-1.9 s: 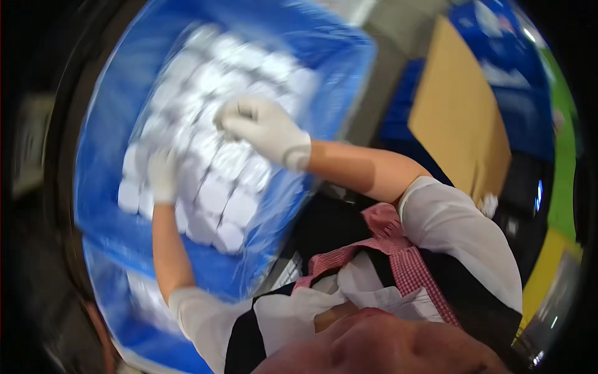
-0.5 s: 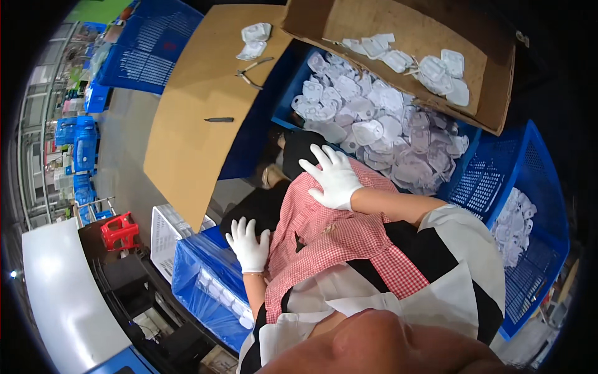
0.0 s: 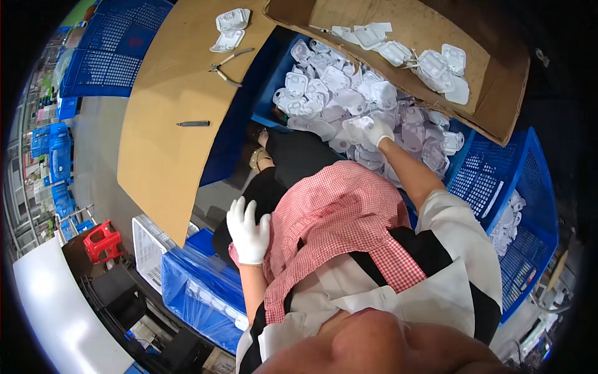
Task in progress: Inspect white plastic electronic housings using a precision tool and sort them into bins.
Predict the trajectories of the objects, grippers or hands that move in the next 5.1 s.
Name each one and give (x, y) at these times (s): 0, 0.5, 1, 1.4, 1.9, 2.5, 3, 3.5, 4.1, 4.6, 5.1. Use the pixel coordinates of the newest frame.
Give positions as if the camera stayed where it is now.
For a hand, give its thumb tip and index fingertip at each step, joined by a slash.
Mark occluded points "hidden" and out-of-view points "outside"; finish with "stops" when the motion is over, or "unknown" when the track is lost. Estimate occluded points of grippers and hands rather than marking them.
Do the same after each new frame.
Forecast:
black trimming knife: (193, 123) (193, 123) (183, 123) (199, 131) (259, 236) (254, 278) (244, 281) (247, 285) (237, 269) (241, 268) (252, 258)
white plastic housing: (358, 128) (277, 167) (210, 233) (208, 237) (207, 270) (208, 303) (206, 299) (232, 276) (232, 279) (228, 277) (237, 258)
left hand: (265, 216)/(253, 202) (298, 209)/(231, 168) (191, 258)/(190, 215) (186, 253)/(186, 218) (189, 297)/(187, 240) (206, 334)/(183, 270) (194, 325)/(188, 267) (194, 277)/(219, 251) (192, 283)/(216, 252) (195, 283)/(215, 248) (203, 254)/(228, 234)
right hand: (364, 124)/(372, 116) (286, 166)/(278, 150) (196, 126)/(194, 122) (209, 138)/(211, 134) (275, 239)/(257, 228) (273, 273)/(257, 268) (263, 275)/(241, 271) (265, 272)/(243, 275) (258, 259)/(238, 260) (250, 276)/(244, 269) (256, 262)/(253, 259)

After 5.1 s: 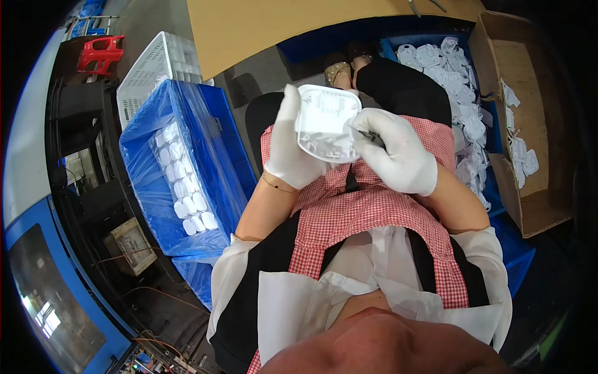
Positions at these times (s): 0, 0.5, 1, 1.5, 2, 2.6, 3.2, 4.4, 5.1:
black trimming knife: (371, 137) (380, 118) (388, 100) (359, 122) (356, 125) (347, 115) (382, 116) (472, 96) hidden
white plastic housing: (328, 122) (336, 126) (348, 105) (348, 107) (346, 106) (341, 106) (358, 99) (302, 28) (297, 9)
left hand: (286, 85)/(346, 92) (298, 82)/(363, 97) (380, 154)/(320, 66) (383, 152)/(334, 75) (383, 156)/(350, 80) (380, 150)/(345, 80) (372, 118)/(361, 85) (310, 38)/(285, 19) (287, 22)/(265, 18)
right hand: (360, 144)/(359, 139) (354, 123)/(349, 88) (361, 114)/(362, 92) (388, 138)/(367, 106) (389, 139)/(363, 112) (383, 132)/(358, 106) (363, 127)/(365, 121) (465, 92)/(464, 96) (435, 80)/(439, 84)

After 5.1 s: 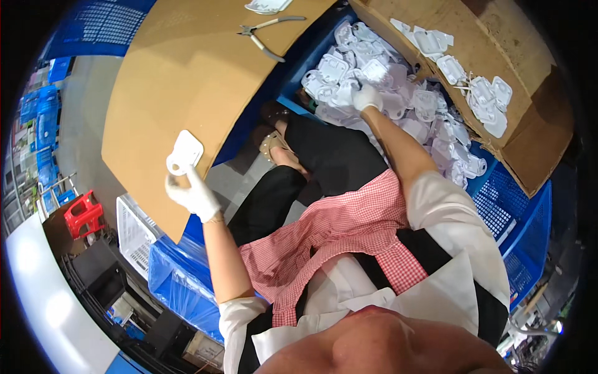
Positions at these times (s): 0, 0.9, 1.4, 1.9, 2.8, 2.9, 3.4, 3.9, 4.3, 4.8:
black trimming knife: hidden (288, 284) (286, 306) (278, 308) (274, 302) (277, 301) (296, 279) (322, 238) (275, 205) (215, 149)
white plastic housing: hidden (233, 344) (229, 339) (258, 305) (257, 304) (256, 309) (260, 297) (242, 291) (255, 251) (208, 193)
left hand: (189, 164)/(172, 170) (240, 363)/(201, 298) (229, 364)/(211, 290) (209, 295)/(251, 276) (203, 297)/(243, 275) (203, 300)/(245, 279) (265, 309)/(251, 251) (194, 279)/(249, 261) (214, 243)/(260, 229) (211, 194)/(218, 178)
right hand: (359, 84)/(367, 82) (298, 300)/(274, 285) (305, 308)/(284, 302) (309, 298)/(283, 308) (297, 299)/(278, 301) (295, 299)/(276, 300) (291, 291)/(289, 288) (305, 251)/(318, 250) (265, 233)/(262, 219) (209, 169)/(208, 169)

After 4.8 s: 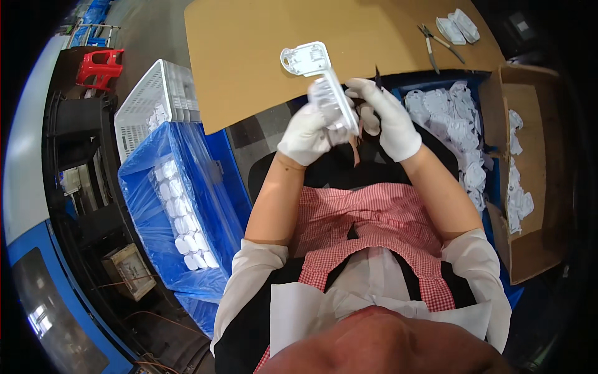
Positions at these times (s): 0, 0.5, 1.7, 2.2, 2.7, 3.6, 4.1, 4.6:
black trimming knife: (378, 79) (346, 33) (497, 120) hidden hidden (390, 264) (370, 281) (370, 278)
white plastic housing: (335, 105) (313, 47) (306, 56) stops
white plastic housing: hidden hidden hidden (443, 184) (464, 188) (343, 282) (353, 267) (358, 268)
left hand: (334, 108)/(345, 102) (291, 75)/(272, 64) (282, 75)/(255, 62) (296, 100)/(278, 83) (411, 207)/(430, 171) (279, 311)/(362, 212) (282, 223)/(381, 237) (288, 224)/(387, 242)
right hand: (363, 87)/(344, 87) (329, 39)/(326, 47) (479, 118)/(475, 119) (441, 186)/(443, 192) (462, 199)/(467, 194) (413, 270)/(415, 256) (389, 283)/(391, 273) (393, 278)/(390, 272)

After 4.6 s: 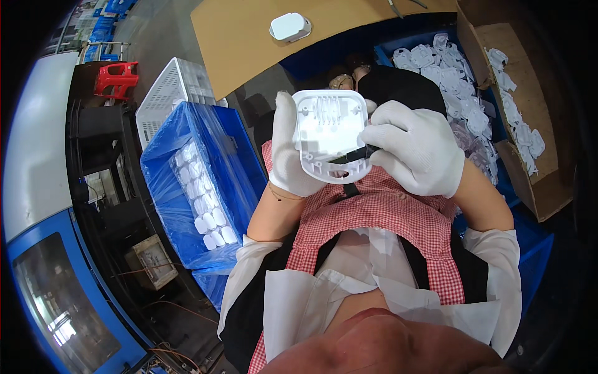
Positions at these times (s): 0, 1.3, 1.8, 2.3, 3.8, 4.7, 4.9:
black trimming knife: (353, 155) (357, 129) (399, 99) hidden (310, 13) (479, 100) (474, 100)
white plastic housing: (332, 134) (333, 109) (311, 101) (320, 97) (279, 21) (284, 29) (276, 32)
left hand: (263, 98)/(345, 92) (300, 112)/(329, 76) (256, 84)/(337, 77) (292, 74)/(346, 83) (268, 24)/(270, 23) (252, 32)/(262, 25) (243, 39)/(252, 33)
right hand: (382, 160)/(369, 138) (357, 140)/(355, 125) (377, 110)/(388, 113) (348, 93)/(343, 67) (299, 19)/(303, 9) (471, 97)/(473, 95) (458, 147)/(462, 147)

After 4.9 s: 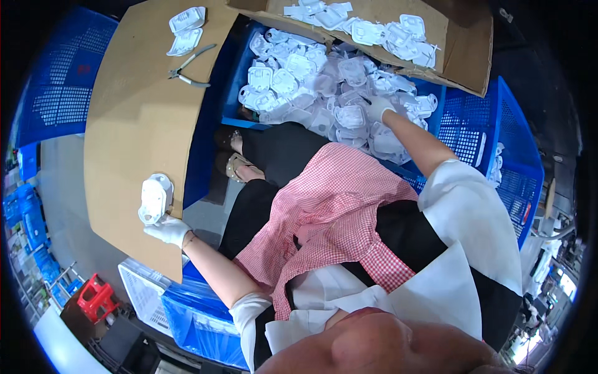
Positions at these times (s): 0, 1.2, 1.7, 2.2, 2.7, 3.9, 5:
black trimming knife: (336, 77) (289, 255) (270, 309) (266, 309) (266, 308) (259, 302) (267, 249)
white plastic housing: hidden (269, 313) (263, 318) (257, 310) (255, 302) (250, 308) (260, 273)
left hand: (144, 228)/(142, 212) (336, 313)/(208, 314) (296, 330)/(207, 295) (291, 311)/(208, 296) (290, 292)/(206, 298) (284, 307)/(203, 301) (305, 246)/(216, 271)
right hand: (362, 106)/(364, 100) (286, 288)/(269, 278) (298, 294)/(264, 294) (291, 294)/(268, 296) (289, 292)/(267, 296) (281, 286)/(266, 287) (257, 268)/(254, 266)

